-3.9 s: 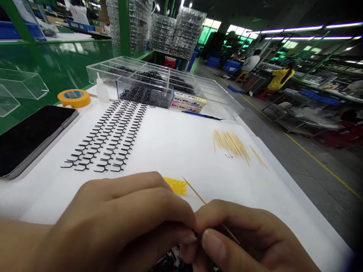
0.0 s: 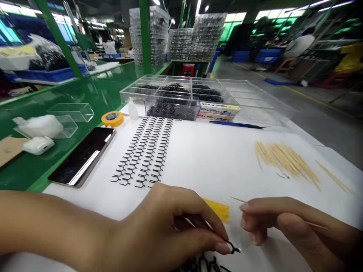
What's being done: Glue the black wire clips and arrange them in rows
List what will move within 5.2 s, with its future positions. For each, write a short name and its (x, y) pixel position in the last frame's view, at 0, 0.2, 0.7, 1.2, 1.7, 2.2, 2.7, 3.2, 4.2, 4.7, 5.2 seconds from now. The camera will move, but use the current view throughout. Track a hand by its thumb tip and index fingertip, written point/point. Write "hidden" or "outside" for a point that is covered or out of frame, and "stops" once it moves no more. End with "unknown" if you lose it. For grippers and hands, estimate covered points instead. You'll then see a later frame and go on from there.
wooden toothpick: hidden hidden hidden hidden hidden hidden (265, 207) (252, 205) (243, 206) (247, 204) (250, 219)
black forked wire clip: (231, 247) (229, 251) (212, 221) (200, 202) (191, 205) (178, 209) (158, 215) outside (218, 243) (216, 239) (216, 239)
left hand: (231, 250)/(230, 243) (234, 254)/(230, 245) (217, 224)/(214, 217) (204, 200)/(200, 192) (46, 191)/(49, 176) (44, 194)/(50, 177) (156, 221)/(163, 209) outside (219, 242)/(218, 257) (215, 230)/(216, 248) (208, 227)/(215, 250)

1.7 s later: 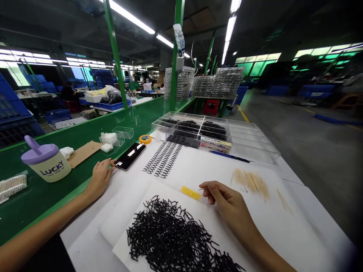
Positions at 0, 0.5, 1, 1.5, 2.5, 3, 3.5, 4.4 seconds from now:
wooden toothpick: hidden hidden (211, 190) (208, 191) (205, 191) (205, 189) (200, 189) (197, 189)
black forked wire clip: (181, 186) (173, 181) (166, 177) (195, 208) (189, 202) stops
left hand: (117, 169)/(117, 163) (117, 169)/(119, 163) (165, 176)/(168, 177) (193, 208)/(193, 209) (190, 202)/(187, 205) (190, 198)/(187, 202) stops
right hand: (207, 182)/(201, 189) (209, 182)/(204, 188) (210, 182)/(204, 190) (210, 183)/(208, 195) (202, 187)/(199, 195) (204, 185)/(200, 194) (202, 182)/(197, 191) (193, 183)/(192, 192)

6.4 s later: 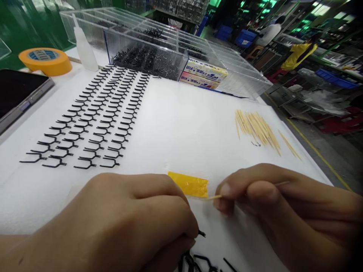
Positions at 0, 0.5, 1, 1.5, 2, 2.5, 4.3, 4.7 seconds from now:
wooden toothpick: (244, 191) (231, 183) (237, 197) (245, 216) (247, 209) (253, 201) hidden hidden
black forked wire clip: (200, 233) (201, 232) (201, 232) (200, 230) (201, 230) (200, 230) (196, 224) (196, 224)
left hand: (193, 232)/(189, 242) (193, 230)/(189, 241) (185, 227)/(187, 240) (185, 220)/(187, 238) (183, 219)/(186, 239) (192, 227)/(187, 233) (189, 213)/(200, 229) (186, 211)/(194, 232)
right hand: (249, 183)/(226, 203) (223, 175)/(216, 194) unknown

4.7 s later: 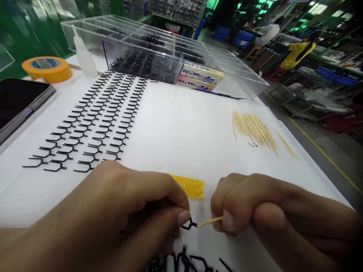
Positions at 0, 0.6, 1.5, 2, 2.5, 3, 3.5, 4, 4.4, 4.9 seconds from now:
wooden toothpick: hidden (239, 188) (254, 183) (251, 184) (249, 186) (253, 186) (255, 188) (259, 187) (255, 189) (257, 190)
black forked wire clip: (189, 224) (184, 217) (145, 80) (145, 79) (146, 78) (147, 78) (152, 82) stops
left hand: (180, 211)/(188, 231) (183, 205)/(189, 224) (153, 79)/(152, 73) (154, 81)/(153, 74) (154, 80)/(154, 73) (155, 78)/(154, 72) (139, 108)/(135, 108) (157, 90)/(160, 78) (152, 93)/(155, 82) (154, 91)/(156, 79)

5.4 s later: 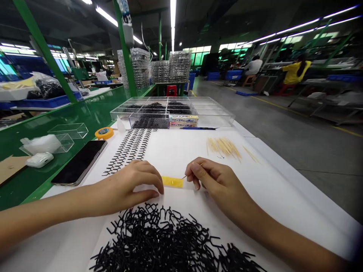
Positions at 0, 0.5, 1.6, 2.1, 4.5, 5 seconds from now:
wooden toothpick: (194, 172) (191, 174) (183, 176) (185, 176) (180, 183) (182, 186)
black forked wire clip: hidden (173, 214) (172, 194) (176, 191) (172, 195) (172, 199)
left hand: (158, 192)/(164, 196) (170, 215)/(171, 214) (171, 195)/(178, 190) (171, 187)/(176, 187) (167, 190)/(181, 207) (170, 193)/(175, 211)
right hand: (189, 163)/(189, 178) (189, 166)/(188, 181) (173, 190)/(179, 199) (176, 190)/(178, 199) (170, 193)/(170, 201) (171, 196)/(174, 207)

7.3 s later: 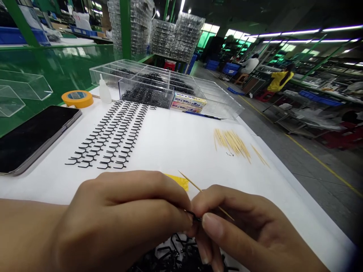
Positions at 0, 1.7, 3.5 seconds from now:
black forked wire clip: (195, 218) (202, 232) (203, 236)
right hand: (197, 213)/(191, 220) (206, 205)/(177, 210) unknown

